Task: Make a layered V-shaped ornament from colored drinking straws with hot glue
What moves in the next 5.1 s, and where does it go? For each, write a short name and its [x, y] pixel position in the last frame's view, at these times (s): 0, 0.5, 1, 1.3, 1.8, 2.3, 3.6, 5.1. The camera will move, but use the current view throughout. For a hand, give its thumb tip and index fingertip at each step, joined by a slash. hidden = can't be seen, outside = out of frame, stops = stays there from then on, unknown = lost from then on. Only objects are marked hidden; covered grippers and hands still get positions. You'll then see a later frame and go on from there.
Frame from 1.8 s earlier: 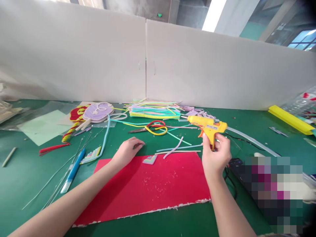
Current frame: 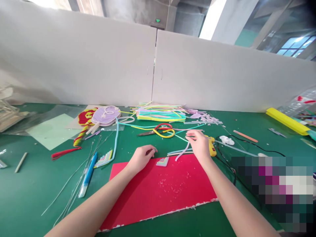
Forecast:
yellow fuzzy straw: [144, 128] [140, 128] [148, 102] [161, 124] [173, 143] [174, 147] [175, 158] [174, 161]
left hand: [154, 150]/[157, 153] [154, 152]/[157, 155] [155, 151]/[158, 155] [155, 151]/[157, 154] [156, 149]/[158, 151] [161, 158]/[165, 160] [166, 160]/[166, 159] [164, 157]/[162, 159]
right hand: [187, 134]/[186, 134] [143, 129]/[144, 128] [151, 109]/[149, 109] [170, 130]/[168, 130] [183, 152]/[182, 154] [182, 152]/[181, 153] [177, 158]/[176, 160] [175, 160]/[174, 161]

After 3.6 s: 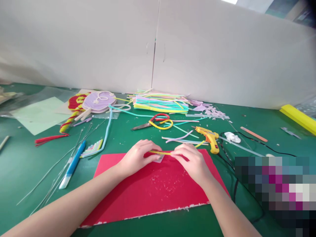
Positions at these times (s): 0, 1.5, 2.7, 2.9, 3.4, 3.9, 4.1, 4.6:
yellow fuzzy straw: [171, 153] [170, 157] [173, 165] stops
left hand: [159, 156]/[160, 154] [158, 152]/[156, 154] [156, 155]/[160, 155] [159, 159]/[161, 160] [158, 160]/[161, 162] [158, 160]/[161, 162] [158, 159]/[161, 161] [156, 149]/[158, 152]
right hand: [173, 155]/[172, 157] [170, 156]/[169, 157] [170, 166]/[171, 171] [170, 166]/[171, 171] [168, 166]/[168, 165] [166, 164]/[166, 165] stops

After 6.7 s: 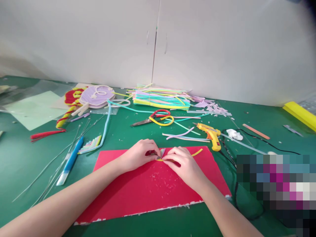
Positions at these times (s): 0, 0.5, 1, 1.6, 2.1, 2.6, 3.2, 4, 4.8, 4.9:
yellow fuzzy straw: [173, 161] [173, 161] [172, 160] [169, 152] stops
left hand: [158, 156]/[160, 158] [158, 156]/[161, 158] [158, 156]/[162, 158] [158, 156]/[161, 158] [158, 156]/[161, 158] [158, 154]/[160, 155] [157, 151]/[162, 151] [153, 150]/[156, 150] [153, 152]/[154, 154] [153, 152]/[155, 154]
right hand: [165, 160]/[163, 160] [167, 160]/[163, 160] [168, 159]/[162, 160] [168, 157]/[161, 160] [168, 153]/[164, 156] [170, 153]/[166, 156] [168, 155]/[165, 156] stops

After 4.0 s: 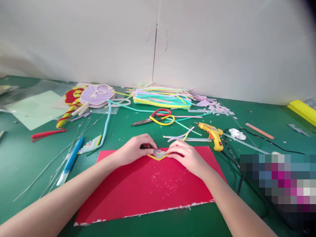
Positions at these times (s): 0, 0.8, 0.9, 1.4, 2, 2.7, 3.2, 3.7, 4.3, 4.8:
yellow fuzzy straw: [170, 153] [170, 153] [171, 152] [171, 153] [171, 150] [173, 150] [168, 154] [162, 159] [163, 161] [166, 159]
small pastel layered V-shaped piece: [159, 154] [159, 154] [159, 154] [160, 154] [158, 150] [159, 151] [150, 160] [148, 158] stops
left hand: [154, 150]/[157, 150] [153, 152]/[155, 154] [154, 152]/[155, 154] [153, 156]/[155, 154] [158, 151]/[161, 149] [157, 150]/[160, 150] [148, 160]/[152, 158] [138, 144]/[145, 142] [142, 153]/[147, 151] [145, 158]/[145, 158]
right hand: [169, 155]/[165, 155] [168, 155]/[166, 155] [168, 155]/[166, 155] [168, 156]/[168, 157] [173, 150]/[174, 146] [181, 163]/[175, 154] [180, 163]/[176, 160] [158, 161]/[159, 160] [164, 161]/[162, 164] [163, 160]/[161, 161]

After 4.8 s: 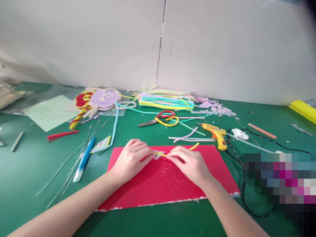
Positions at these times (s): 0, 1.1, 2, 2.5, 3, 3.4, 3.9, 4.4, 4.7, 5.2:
yellow fuzzy straw: [173, 157] [168, 162] [165, 155] [164, 157] [165, 158] [166, 158] [165, 157] [166, 156] [169, 151] [169, 151]
left hand: [154, 155]/[154, 156] [159, 168]/[160, 170] [150, 151]/[153, 152] [156, 154]/[159, 152] [155, 155]/[160, 155] [158, 158]/[160, 155] stops
right hand: [171, 157]/[169, 159] [173, 160]/[170, 163] [168, 156]/[163, 159] [168, 156]/[163, 159] [169, 156]/[164, 159] [169, 157]/[165, 159] [168, 154]/[165, 156] [167, 153]/[166, 154] [211, 133]/[212, 134] [219, 131]/[221, 135]

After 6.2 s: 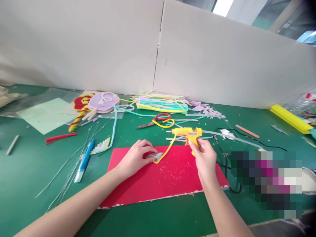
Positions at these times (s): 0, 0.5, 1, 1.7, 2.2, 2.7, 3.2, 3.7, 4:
yellow hot glue gun: [189, 134] [193, 131] [192, 132] [190, 133] [198, 132] [190, 135] stops
small pastel layered V-shaped piece: [157, 157] [158, 156] [159, 148] [165, 141] [161, 133] stops
left hand: [155, 157]/[157, 154] [156, 156]/[156, 155] [157, 147]/[158, 148] [165, 142]/[165, 142] [163, 133]/[159, 134] [163, 132]/[159, 136] stops
right hand: [189, 142]/[193, 139] [193, 140]/[195, 138] [193, 140]/[193, 139] [194, 139]/[192, 140] [192, 143]/[200, 137] [186, 147]/[194, 140] stops

